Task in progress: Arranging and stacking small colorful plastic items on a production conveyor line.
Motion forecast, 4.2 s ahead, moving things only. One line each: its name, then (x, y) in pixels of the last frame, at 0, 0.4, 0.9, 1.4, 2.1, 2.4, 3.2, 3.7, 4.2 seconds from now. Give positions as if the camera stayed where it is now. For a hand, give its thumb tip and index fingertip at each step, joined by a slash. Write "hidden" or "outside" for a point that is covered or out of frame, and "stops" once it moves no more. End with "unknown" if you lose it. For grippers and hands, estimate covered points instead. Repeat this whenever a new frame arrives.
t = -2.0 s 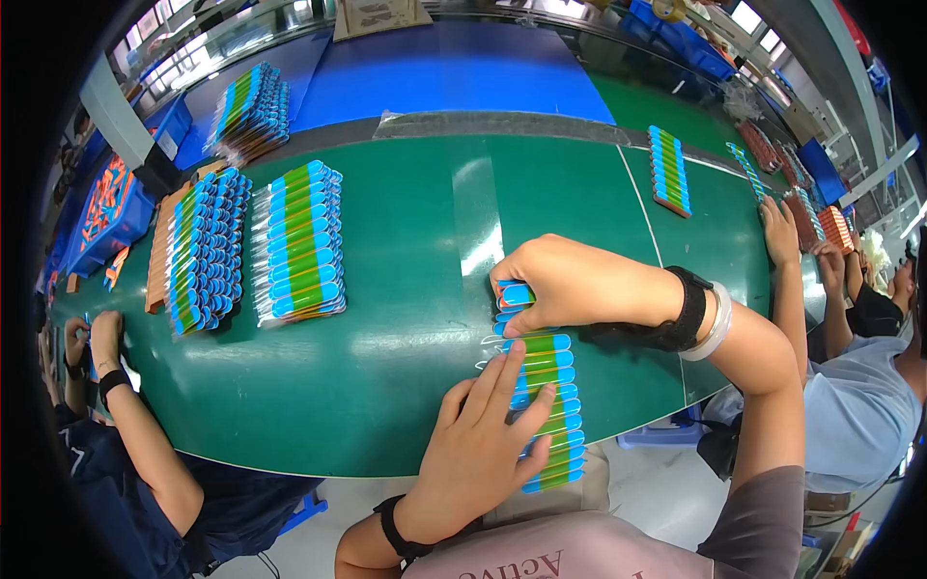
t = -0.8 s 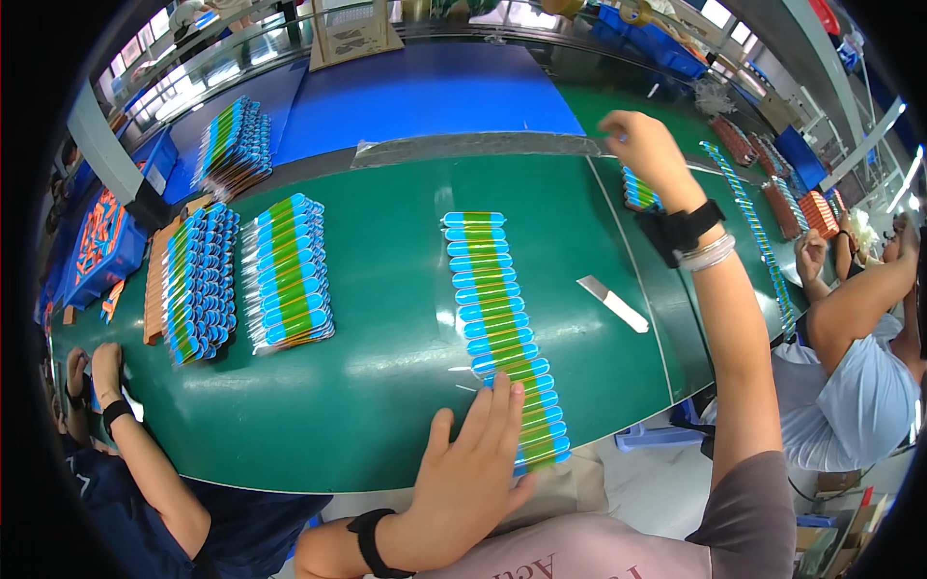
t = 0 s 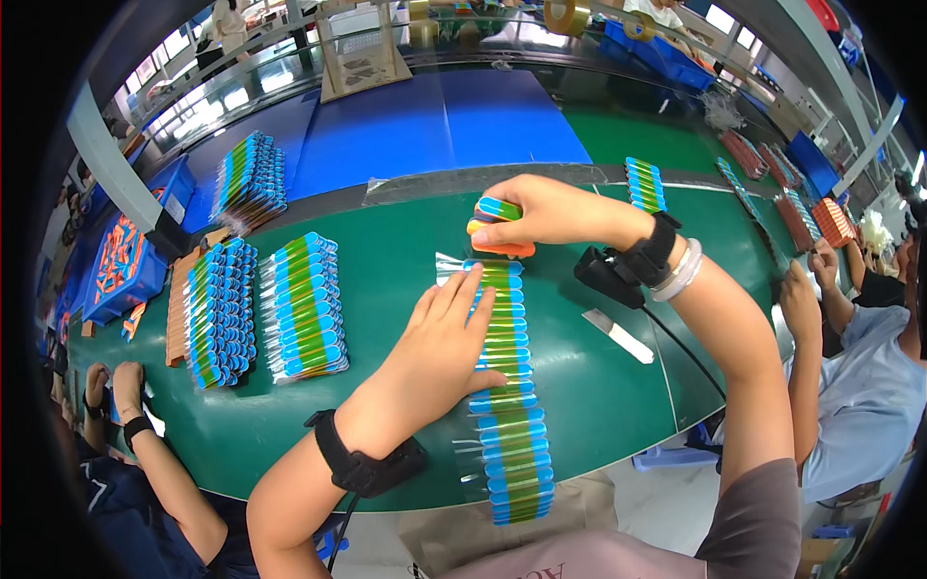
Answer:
strip of blue and green sticks: (514, 452) (524, 461) (525, 462) (526, 462) (534, 465) (532, 462) (529, 480) hidden hidden
strip of blue and green sticks: (503, 321) (508, 343) (513, 349) (512, 345) (516, 350) (515, 346) (518, 387) (516, 421) (515, 436)
strip of blue and green sticks: (498, 227) (480, 218) (473, 243) (473, 241) (468, 211) (467, 198) (460, 235) (467, 266) (475, 294)
strip of blue and green sticks: (645, 185) (645, 185) (645, 185) (645, 185) (645, 185) (645, 185) (645, 185) (587, 175) (483, 192)
left hand: (499, 377)/(496, 290) (510, 389)/(489, 305) (514, 389)/(489, 306) (513, 392)/(489, 306) (516, 397)/(490, 314) (520, 394)/(492, 312) (506, 372)/(500, 313) (499, 351)/(486, 285) (508, 329)/(471, 252)
right hand: (475, 239)/(488, 235) (478, 248)/(488, 238) (481, 249)/(474, 240) (477, 258)/(474, 244) (492, 204)/(470, 191) (472, 137)/(459, 142) (606, 155)/(606, 148) (567, 161)/(576, 150) (467, 204)/(470, 193)

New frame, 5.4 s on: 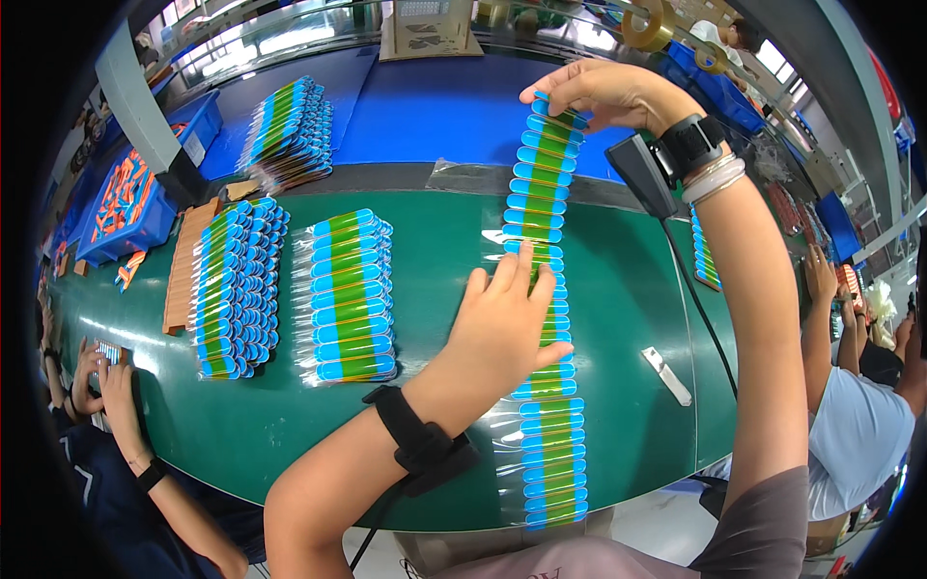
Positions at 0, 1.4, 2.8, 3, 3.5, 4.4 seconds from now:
utility blade with white taped handle: (668, 376) (664, 398) (641, 469) (613, 437) (623, 440) (615, 454)
strip of blue and green sticks: hidden hidden (552, 561) (521, 532) (342, 296) (348, 297)
strip of blue and green sticks: (553, 463) (547, 467) (595, 473) (599, 464) stops
strip of blue and green sticks: (550, 318) (548, 338) (564, 338) (582, 309) (583, 315) (578, 319)
strip of blue and green sticks: (545, 171) (563, 241) (554, 239) (581, 206) stops
left hand: (568, 346)/(548, 269) (495, 541)/(475, 492) (548, 569)/(564, 517) outside/(574, 555) (286, 236)/(297, 211) (292, 242)/(324, 228)
right hand: (551, 111)/(533, 112) (679, 402)/(686, 386) (625, 480)/(624, 449) (616, 453)/(610, 426) (621, 454)/(614, 435) (619, 463)/(601, 440)

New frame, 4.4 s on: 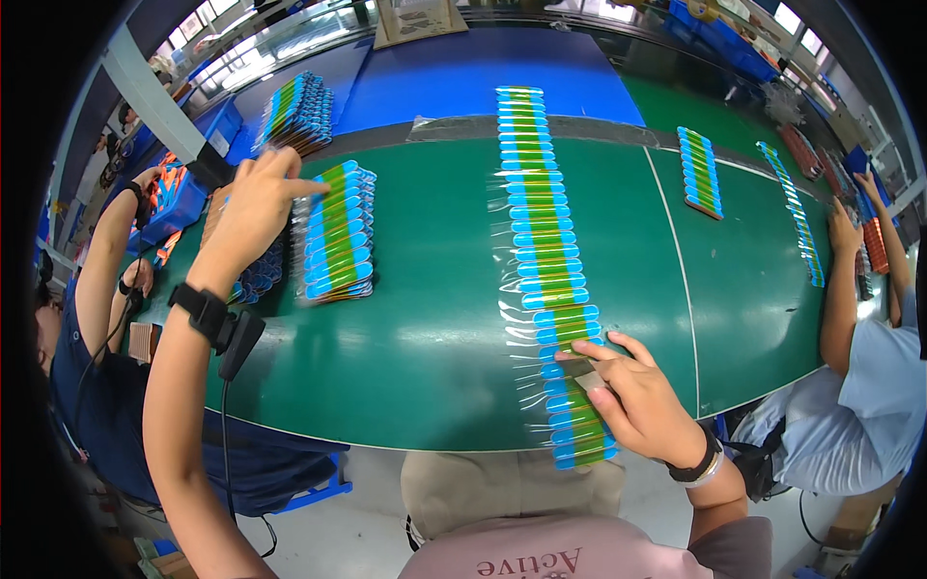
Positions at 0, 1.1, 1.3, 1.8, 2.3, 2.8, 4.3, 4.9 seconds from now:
utility blade with white taped handle: (585, 376) (531, 411) (538, 404) (587, 355) (577, 365) (582, 372) (515, 383) (543, 279)
strip of blue and green sticks: (574, 388) (537, 440) (534, 435) (494, 465) (410, 405) (339, 229) (335, 238) (335, 238)
strip of blue and green sticks: (545, 237) (526, 311) (521, 311) (529, 322) (569, 326) (566, 333) (536, 427) (524, 496)
strip of blue and green sticks: (524, 129) (505, 160) (506, 164) (502, 157) (553, 183) (545, 184) (530, 285) (565, 277)
left hand: (294, 192)/(319, 179) (490, 442)/(498, 364) (481, 443)/(486, 358) (483, 471)/(518, 386) (343, 335)/(352, 300) (297, 196)/(319, 183) (501, 421)/(504, 338) (487, 501)/(543, 469)
right hand: (595, 391)/(575, 365) (584, 423)/(560, 400) (594, 419)/(578, 400) (603, 370)/(584, 351) (598, 381)/(582, 356) (597, 389)/(576, 361) (582, 397)/(553, 375) (572, 315)/(563, 299)

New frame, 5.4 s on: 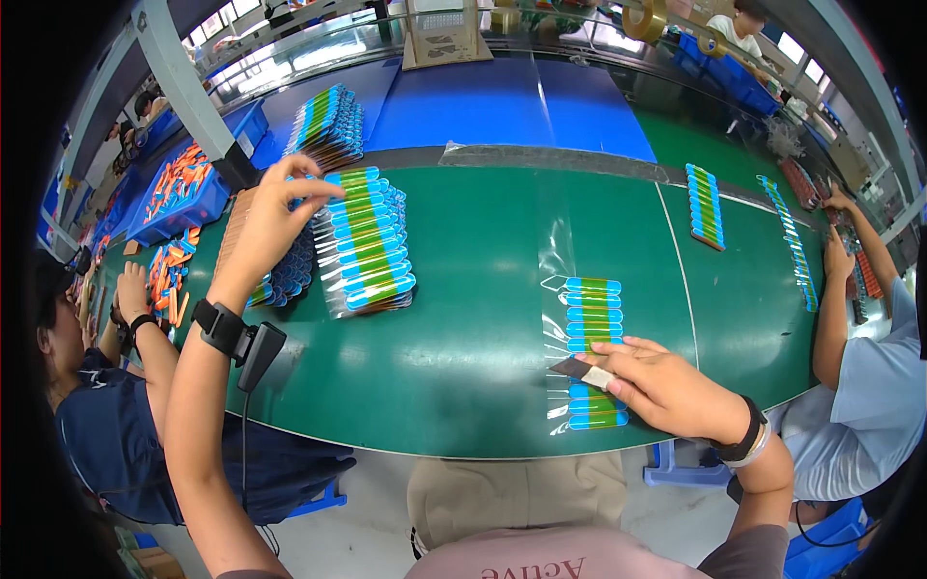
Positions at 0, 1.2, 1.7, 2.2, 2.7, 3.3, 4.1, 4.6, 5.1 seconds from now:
utility blade with white taped handle: (587, 373) (650, 304) stops
strip of blue and green sticks: (595, 352) (561, 405) (564, 415) (573, 420) (575, 411) (572, 416) (572, 424) (552, 424) (557, 429)
strip of blue and green sticks: (704, 206) (710, 201) (633, 266) (566, 319) (564, 308) (555, 301) (556, 284) (554, 290) (559, 311)
strip of blue and green sticks: hidden hidden (702, 202) (702, 202) (702, 202) (702, 202) (702, 202) (698, 204) (565, 209)
left hand: (321, 208)/(336, 192) (530, 458)/(554, 434) (557, 446)/(561, 388) (567, 441)/(561, 391) (569, 443)/(561, 394) (567, 443)/(560, 396) (569, 458)/(563, 402) (535, 409)/(568, 365) (544, 385)/(561, 294)
right hand: (613, 383)/(584, 353) (706, 206)/(707, 190) (624, 265)/(623, 241) (554, 356)/(552, 331) (550, 335)/(558, 314) (558, 319)/(553, 290) (551, 204)/(551, 195) (706, 186)/(704, 177) (558, 223)/(565, 214)

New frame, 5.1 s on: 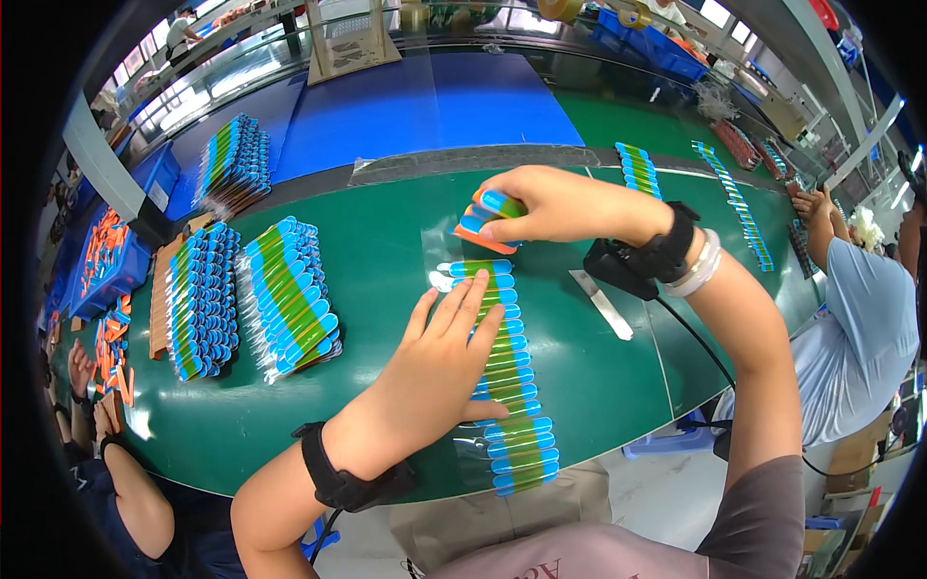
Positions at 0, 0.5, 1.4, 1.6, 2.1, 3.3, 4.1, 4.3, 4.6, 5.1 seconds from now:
strip of blue and green sticks: (523, 455) (523, 453) (526, 454) (526, 454) (524, 454) (528, 470) (531, 472) (531, 472) hidden hidden
strip of blue and green sticks: (500, 337) (499, 341) (502, 343) (503, 343) (502, 342) (506, 363) (501, 378) (501, 378) (510, 404) (502, 445)
strip of blue and green sticks: (490, 220) (485, 220) (485, 226) (485, 238) (484, 219) (480, 202) (467, 230) (467, 230) (472, 250) (480, 309)
strip of blue and green sticks: (637, 171) (637, 171) (637, 171) (637, 171) (637, 171) (637, 171) (637, 171) (636, 190) (649, 183) (564, 152)
left hand: (500, 410)/(500, 313) (505, 415)/(490, 320) (507, 412)/(493, 321) (507, 411)/(492, 321) (508, 411)/(493, 320) (515, 436)/(496, 348) (485, 395)/(497, 350) (477, 376)/(482, 298) (477, 364)/(472, 299) (485, 370)/(484, 323)
right hand: (483, 237)/(491, 223) (471, 248)/(481, 232) (460, 252)/(471, 239) (456, 247)/(472, 247) (469, 234)/(476, 223) (481, 142)/(467, 146) (625, 171)/(620, 157) (620, 178)/(620, 163) (645, 196)/(640, 177) (564, 181)/(552, 152)

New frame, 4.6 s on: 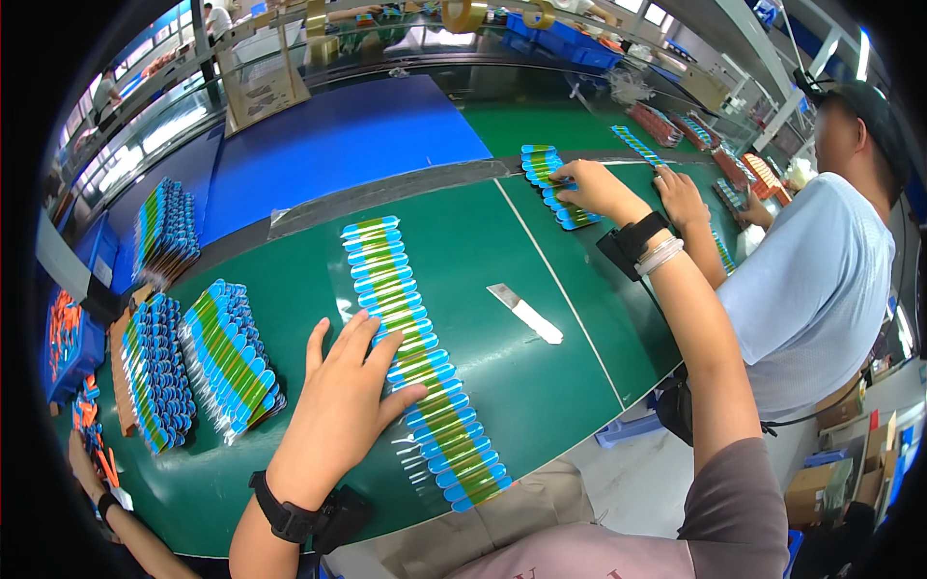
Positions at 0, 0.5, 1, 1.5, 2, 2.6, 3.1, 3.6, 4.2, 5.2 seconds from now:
utility blade with white taped handle: (526, 313) (526, 313) (526, 313) (526, 313) (526, 313) (526, 313) (525, 346) (525, 566) (567, 477) (507, 536)
strip of blue and green sticks: (450, 427) (452, 467) (457, 467) (453, 468) (458, 468) (450, 463) (462, 471) (473, 495) (483, 513) (458, 478)
strip of blue and green sticks: (388, 285) (404, 341) (410, 345) (399, 349) (400, 350) (379, 352) (389, 408) stops
strip of blue and green sticks: (555, 185) (419, 185) (359, 246) (344, 249) (350, 206) (331, 241) (347, 277) stops
left hand: (413, 394)/(396, 333) (422, 399)/(411, 354) (430, 382)/(396, 316) (430, 382)/(397, 321) (435, 383)/(404, 323) (420, 472)/(410, 401) (459, 541)/(441, 508) (465, 557)/(435, 508) (452, 557)/(393, 483) (462, 549)/(390, 478)
right hand: (560, 197)/(553, 179) (466, 201)/(452, 174) (376, 272)/(380, 248) (366, 259)/(374, 238) (354, 141)/(345, 138) (381, 191)/(381, 190) (557, 334)/(560, 319) (587, 523)/(555, 532) (558, 505)/(530, 496) (558, 490)/(536, 492)

